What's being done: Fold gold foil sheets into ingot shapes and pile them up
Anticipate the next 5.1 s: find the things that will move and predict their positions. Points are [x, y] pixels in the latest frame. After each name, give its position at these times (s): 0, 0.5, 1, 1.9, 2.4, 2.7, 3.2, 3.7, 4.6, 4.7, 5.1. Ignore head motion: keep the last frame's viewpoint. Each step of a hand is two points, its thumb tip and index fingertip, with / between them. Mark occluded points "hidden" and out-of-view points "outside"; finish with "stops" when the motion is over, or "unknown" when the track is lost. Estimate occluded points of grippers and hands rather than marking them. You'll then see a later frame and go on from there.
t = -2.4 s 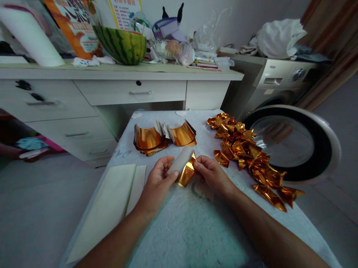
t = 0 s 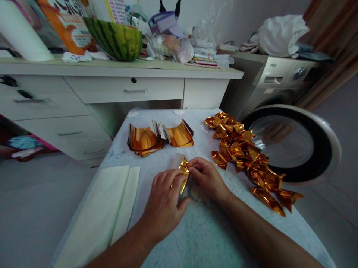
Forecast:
left hand: [185, 194]/[189, 180] [181, 193]/[187, 191] [178, 193]/[180, 197] [175, 192]/[175, 193] [173, 188]/[174, 192] [174, 188]/[174, 192] [173, 188]/[174, 193] [172, 187]/[173, 191] [170, 189]/[179, 183] stops
right hand: [187, 168]/[187, 169] [189, 174]/[186, 176] [193, 187]/[182, 182] [184, 186]/[182, 188] [182, 184]/[184, 187] [182, 183]/[184, 186] [182, 183]/[184, 186] [181, 183]/[184, 185] [178, 188]/[182, 183] [178, 188]/[182, 183] [185, 183]/[182, 178]

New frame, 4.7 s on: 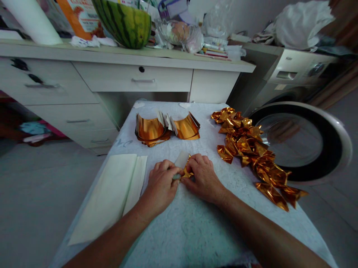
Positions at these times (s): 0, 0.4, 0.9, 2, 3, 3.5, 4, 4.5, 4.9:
gold foil sheet with white backing: [183, 167] [184, 168] [184, 168] [185, 169] [183, 167] [184, 163] [184, 161] stops
left hand: [176, 179]/[184, 174] [175, 180]/[185, 174] [176, 180]/[185, 174] [182, 181]/[185, 176] [180, 177]/[177, 164] [180, 172]/[175, 154] [171, 159]/[162, 150] [174, 160]/[172, 156] [180, 167]/[177, 149]
right hand: [183, 178]/[188, 173] [190, 174]/[188, 169] [196, 175]/[187, 167] [194, 174]/[189, 164] [192, 163]/[190, 157] [193, 162]/[192, 157] [189, 169]/[195, 165] [188, 167]/[192, 164] [186, 171]/[188, 162]

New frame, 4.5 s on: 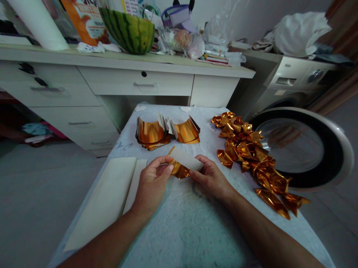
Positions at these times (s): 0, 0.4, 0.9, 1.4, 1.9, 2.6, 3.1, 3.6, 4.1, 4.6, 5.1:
gold foil sheet with white backing: [183, 163] [183, 163] [180, 162] [178, 169] [180, 171] [178, 174] stops
left hand: [173, 164]/[172, 160] [180, 172]/[176, 153] [178, 169]/[175, 158] [172, 173]/[177, 160] [174, 173]/[182, 163] [172, 180]/[185, 170] [173, 180]/[186, 170] [172, 181]/[177, 183] [173, 185]/[176, 185] stops
right hand: [188, 171]/[192, 168] [185, 176]/[187, 167] [187, 176]/[189, 158] [197, 183]/[185, 171] [187, 188]/[180, 189] [182, 187]/[180, 188] [181, 183]/[182, 186] [182, 183]/[181, 185] [182, 183]/[181, 183] stops

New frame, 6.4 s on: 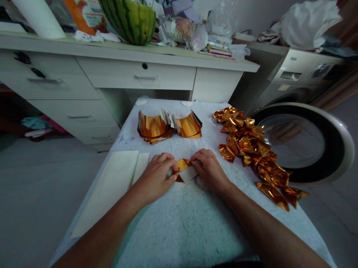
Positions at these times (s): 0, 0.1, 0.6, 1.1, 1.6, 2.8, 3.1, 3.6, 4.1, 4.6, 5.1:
gold foil sheet with white backing: [184, 170] [184, 170] [183, 167] [182, 167] [180, 170] [176, 170] [177, 170] [180, 171] stops
left hand: [173, 175]/[177, 173] [175, 174]/[177, 173] [177, 173]/[177, 169] [173, 159]/[175, 159] [169, 164]/[174, 157] [172, 164]/[174, 166] [168, 170]/[171, 169] [170, 168]/[175, 164] [177, 182]/[185, 173] [175, 181]/[180, 165] [177, 182]/[181, 174]
right hand: [193, 161]/[190, 164] [193, 162]/[190, 163] [194, 163]/[193, 165] [192, 167]/[191, 168] [192, 172]/[187, 173] [191, 179]/[173, 165] [191, 179]/[175, 164] [192, 177]/[176, 158] [192, 173]/[182, 158] [191, 179]/[188, 177] [187, 192]/[188, 178]

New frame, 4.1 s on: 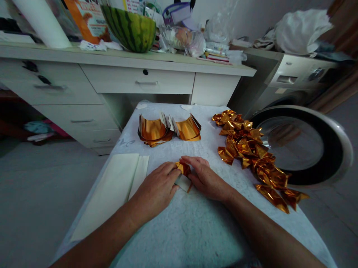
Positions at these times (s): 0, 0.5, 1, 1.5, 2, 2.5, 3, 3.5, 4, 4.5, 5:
gold foil sheet with white backing: [182, 174] [180, 174] [180, 174] [180, 172] [179, 171] [179, 170] stops
left hand: [176, 184]/[183, 176] [174, 183]/[179, 167] [175, 184]/[180, 177] [174, 185]/[179, 183] [177, 187]/[181, 187] [174, 186]/[179, 186] [172, 205]/[181, 183] [178, 195]/[183, 188] [181, 186]/[182, 185] [180, 186]/[182, 186] [180, 185]/[181, 188]
right hand: [191, 176]/[181, 161] [190, 182]/[187, 179] [185, 195]/[187, 180] [184, 192]/[187, 180] [190, 192]/[187, 183] [187, 184]/[187, 184] [188, 185]/[186, 184] [187, 186]/[187, 184] [187, 185]/[186, 184] stops

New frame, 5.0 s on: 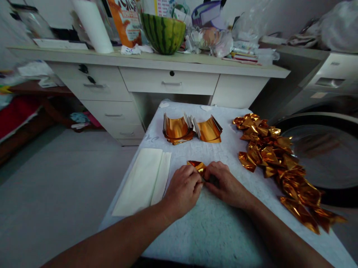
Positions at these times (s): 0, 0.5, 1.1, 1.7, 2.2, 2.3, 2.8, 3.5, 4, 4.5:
right hand: [207, 183]/[208, 183] [207, 183]/[208, 185] [207, 181]/[205, 175] [211, 182]/[204, 180] [208, 178]/[204, 179] [208, 178]/[204, 180] [209, 181]/[207, 183] [209, 181]/[205, 181] stops

